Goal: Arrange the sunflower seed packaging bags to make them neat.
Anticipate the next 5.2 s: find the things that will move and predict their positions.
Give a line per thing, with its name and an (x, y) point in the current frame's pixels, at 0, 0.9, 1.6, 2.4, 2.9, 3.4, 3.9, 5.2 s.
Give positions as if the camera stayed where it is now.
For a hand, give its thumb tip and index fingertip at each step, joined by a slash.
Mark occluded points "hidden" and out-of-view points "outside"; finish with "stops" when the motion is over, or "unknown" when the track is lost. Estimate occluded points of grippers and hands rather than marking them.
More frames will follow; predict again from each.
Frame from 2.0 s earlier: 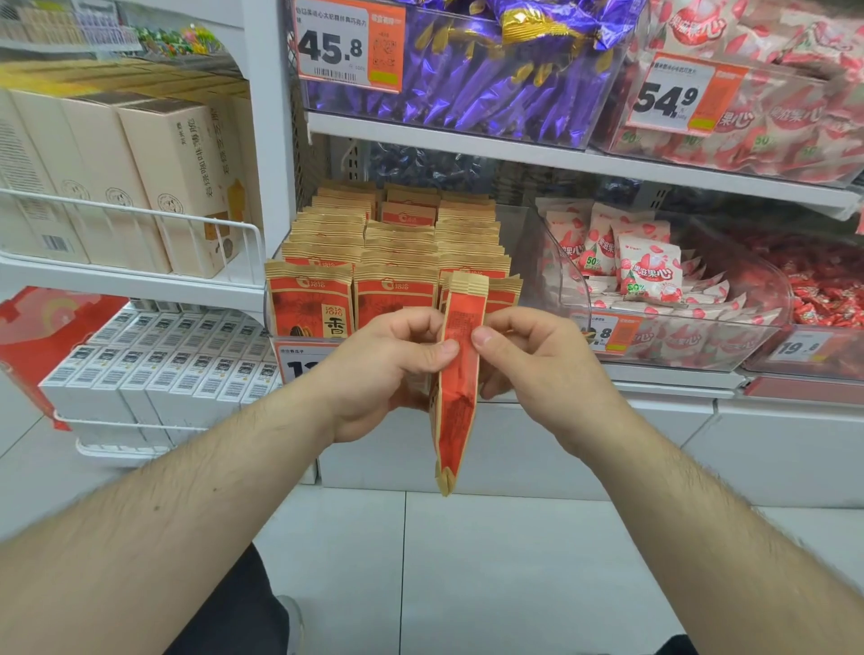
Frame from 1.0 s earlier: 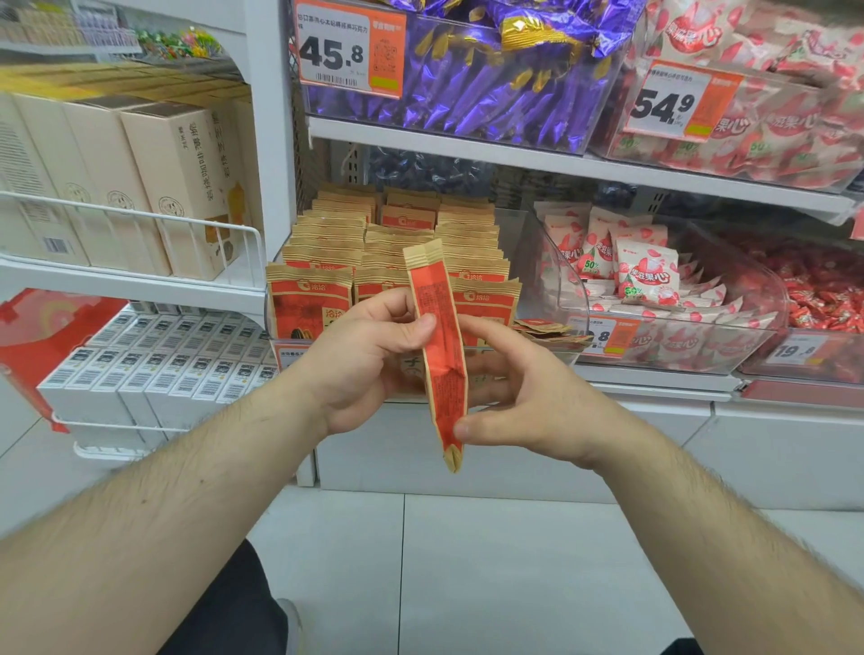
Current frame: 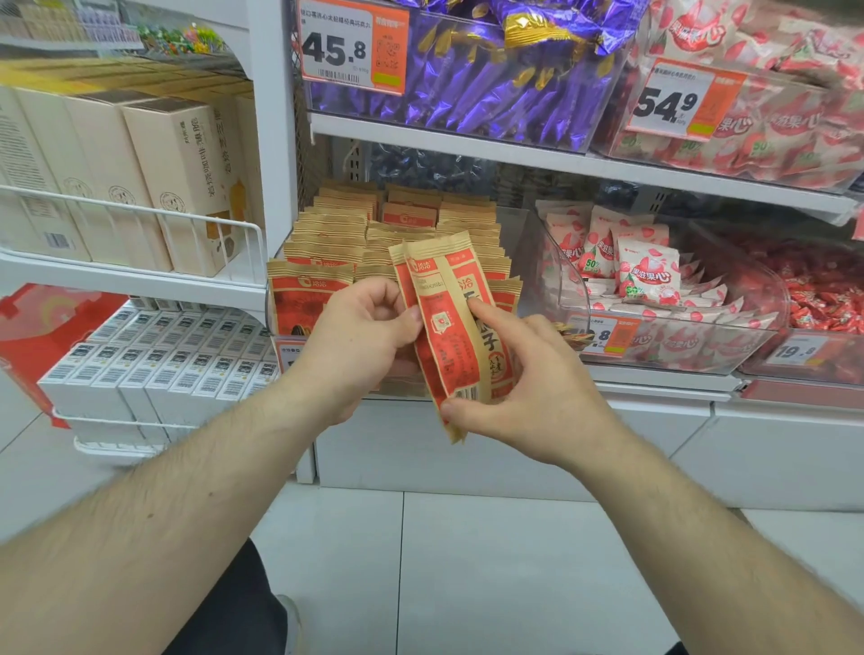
red and tan sunflower seed bag: (452, 331) (473, 367) (456, 341) (468, 272) (455, 271) (447, 265) (444, 257) (468, 270)
left hand: (421, 310)/(414, 320) (442, 348)/(429, 350) (430, 312)/(419, 315) (454, 207)/(449, 225) (437, 212)/(433, 222) (426, 208)/(424, 217) (416, 203)/(414, 211) (488, 213)/(466, 215)
right hand: (441, 406)/(469, 288) (535, 295)/(509, 316) (511, 267)/(495, 287) (510, 202)/(500, 218) (494, 219)/(476, 244) (482, 249)/(467, 267) (474, 289)/(465, 285) (480, 181)/(490, 292)

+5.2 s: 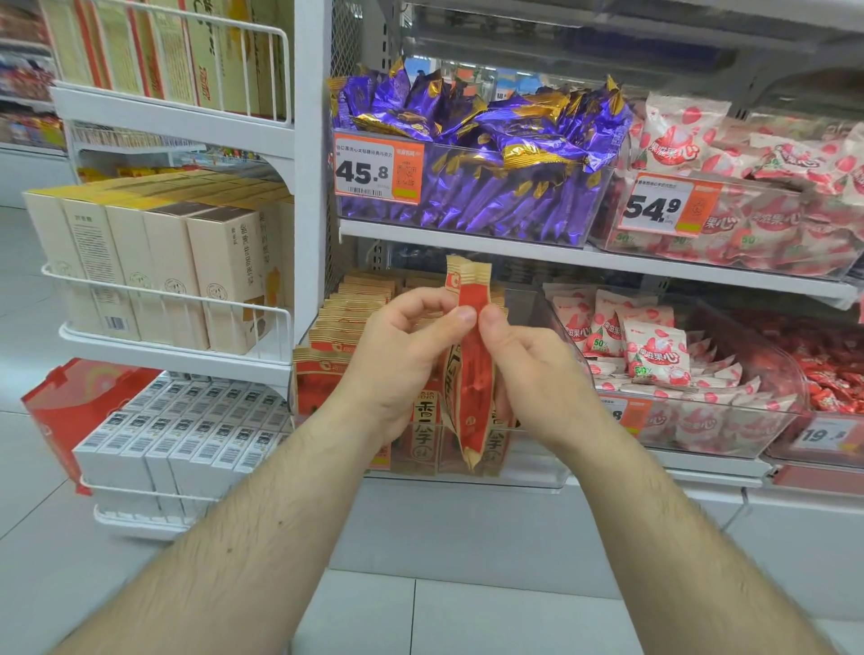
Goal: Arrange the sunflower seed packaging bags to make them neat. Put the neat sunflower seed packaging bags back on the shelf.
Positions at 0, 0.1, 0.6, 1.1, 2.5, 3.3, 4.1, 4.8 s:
red and tan sunflower seed bag: (470, 365) (474, 369) (464, 365) (452, 348) (547, 403) (525, 454) (507, 453) (549, 280)
left hand: (487, 315)/(468, 316) (480, 325)/(475, 322) (464, 311)/(455, 319) (440, 291)/(436, 297) (510, 401)/(492, 410) (499, 445)/(482, 451) (493, 420)/(475, 421) (428, 352)/(410, 301)
right hand: (478, 292)/(491, 383) (489, 297)/(498, 386) (472, 339)/(460, 385) (474, 444)/(447, 324) (527, 397)/(555, 381) (578, 412)/(549, 427) (547, 410)/(532, 416) (602, 290)/(585, 287)

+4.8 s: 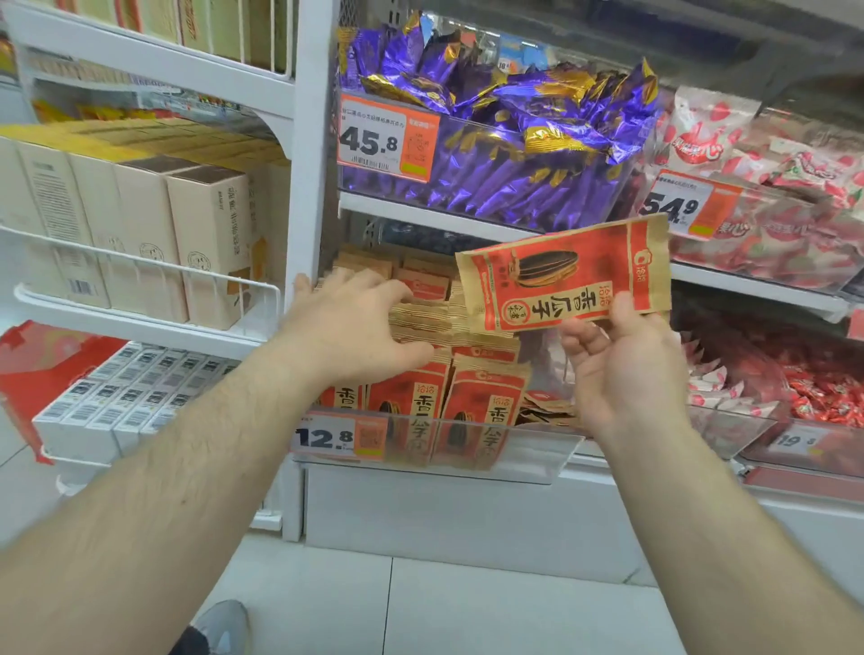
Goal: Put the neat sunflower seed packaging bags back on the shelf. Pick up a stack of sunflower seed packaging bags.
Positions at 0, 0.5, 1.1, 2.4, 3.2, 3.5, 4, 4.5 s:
red and tan sunflower seed bag: (564, 277) (451, 237) (414, 290) hidden hidden hidden hidden hidden
red and tan sunflower seed bag: (423, 286) hidden hidden (412, 289) (533, 368) (527, 418) (526, 454) (507, 420)
left hand: (434, 345)/(414, 288) (443, 375)/(425, 287) (447, 367)/(425, 283) (442, 362)/(411, 308) (438, 368)/(411, 289) (440, 316)/(459, 273) (508, 481)/(513, 448) (482, 449)/(488, 426)
right hand: (619, 292)/(603, 288) (489, 222)/(477, 218) (425, 289)/(430, 295) (428, 272)/(431, 280) (613, 292)/(588, 286) (596, 334)/(572, 336) (589, 367)/(569, 368) (550, 400)/(524, 416)

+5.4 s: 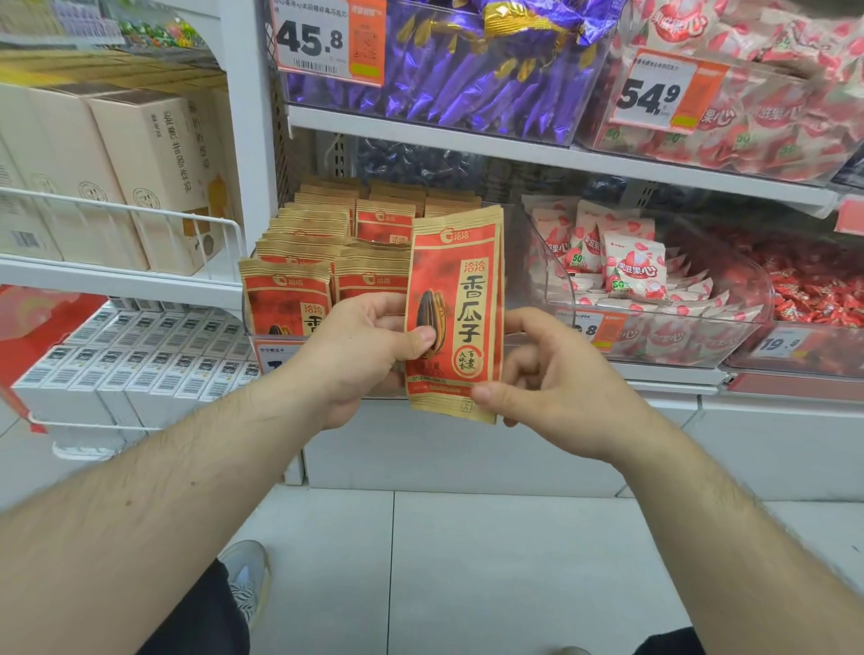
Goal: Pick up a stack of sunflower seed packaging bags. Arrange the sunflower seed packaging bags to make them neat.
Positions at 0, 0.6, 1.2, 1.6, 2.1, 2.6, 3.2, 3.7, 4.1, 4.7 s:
red and tan sunflower seed bag: (455, 315) (443, 335) (478, 392) (474, 386) (470, 373) (443, 335) (455, 310) (475, 377) (470, 382) (463, 347)
left hand: (431, 331)/(440, 311) (477, 352)/(425, 315) (488, 397)/(466, 376) (480, 383)/(461, 372) (472, 373)/(460, 361) (446, 332)/(452, 312) (435, 292)/(428, 301) (451, 369)/(436, 365) (444, 370)/(427, 368) (432, 341)/(415, 338)
right hand: (469, 391)/(475, 330) (433, 400)/(452, 325) (497, 317)/(485, 327) (487, 358)/(478, 313) (468, 396)/(466, 299) (458, 437)/(453, 295) (422, 410)/(478, 263) (549, 294)/(524, 324) (530, 306)/(515, 313) (504, 319)/(489, 323)

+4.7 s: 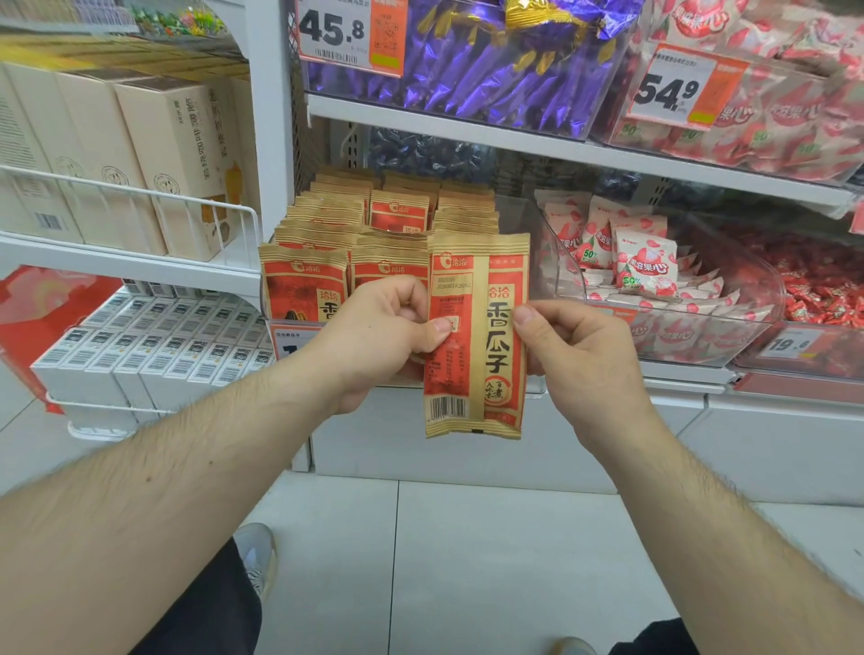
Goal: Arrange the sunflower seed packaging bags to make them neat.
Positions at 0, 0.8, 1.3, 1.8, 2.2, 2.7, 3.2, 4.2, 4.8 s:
red and tan sunflower seed bag: (477, 335) (463, 307) (451, 294) (462, 309) (458, 332) (478, 369) (467, 357) (446, 332) (454, 316)
left hand: (446, 329)/(430, 325) (434, 302)/(415, 303) (426, 294)/(411, 294) (478, 296)/(440, 297) (472, 311)/(450, 303) (487, 350)/(472, 352) (474, 325)/(460, 335) (456, 294)/(464, 285) (438, 283)/(437, 290)
right hand: (517, 309)/(502, 312) (505, 327)/(491, 311) (479, 379)/(479, 296) (450, 400)/(440, 287) (440, 375)/(444, 305) (504, 309)/(485, 356) (471, 345)/(464, 320) (459, 435)/(451, 298) (450, 418)/(463, 274)

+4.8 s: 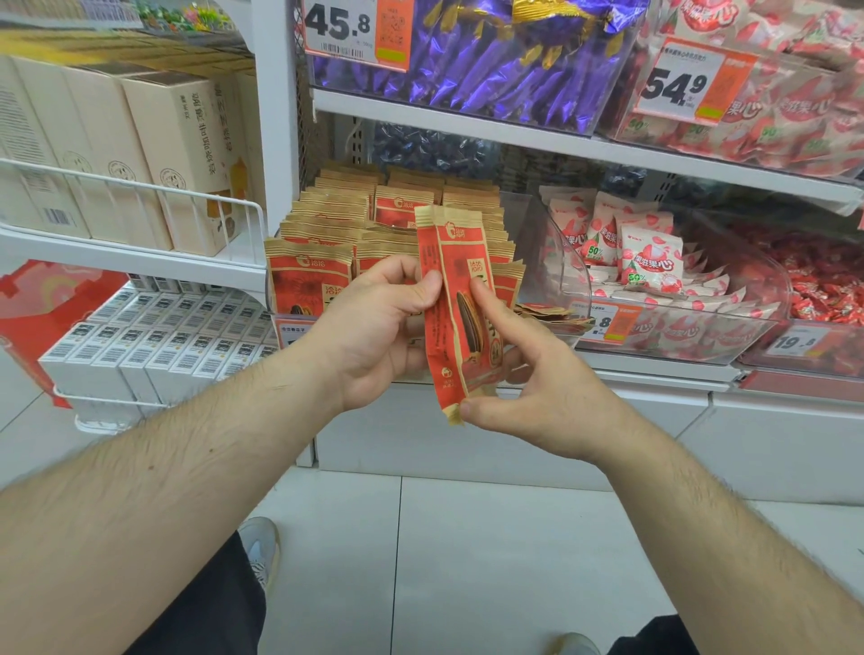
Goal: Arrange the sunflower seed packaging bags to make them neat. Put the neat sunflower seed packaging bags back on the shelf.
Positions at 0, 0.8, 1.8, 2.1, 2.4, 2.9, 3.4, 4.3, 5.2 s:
red and tan sunflower seed bag: (459, 311) (475, 327) (493, 323) (492, 323) (493, 322) (515, 98) (408, 202) (417, 232) hidden
red and tan sunflower seed bag: (398, 209) (398, 209) (398, 209) (398, 209) (398, 209) (398, 209) hidden hidden (511, 255)
left hand: (444, 278)/(442, 284) (448, 313)/(430, 312) (455, 332)/(437, 333) (456, 330)/(440, 334) (462, 319)/(460, 303) (430, 282)/(414, 206) (423, 279)/(414, 220) (420, 268)/(416, 218) (404, 205)/(415, 183)
right hand: (454, 412)/(469, 269) (465, 341)/(513, 258) (530, 306)/(510, 299) (545, 310)/(509, 301) (510, 314)/(513, 305) (560, 95)/(556, 99) (421, 198)/(414, 192) (401, 222)/(409, 219) (602, 201)/(575, 194)

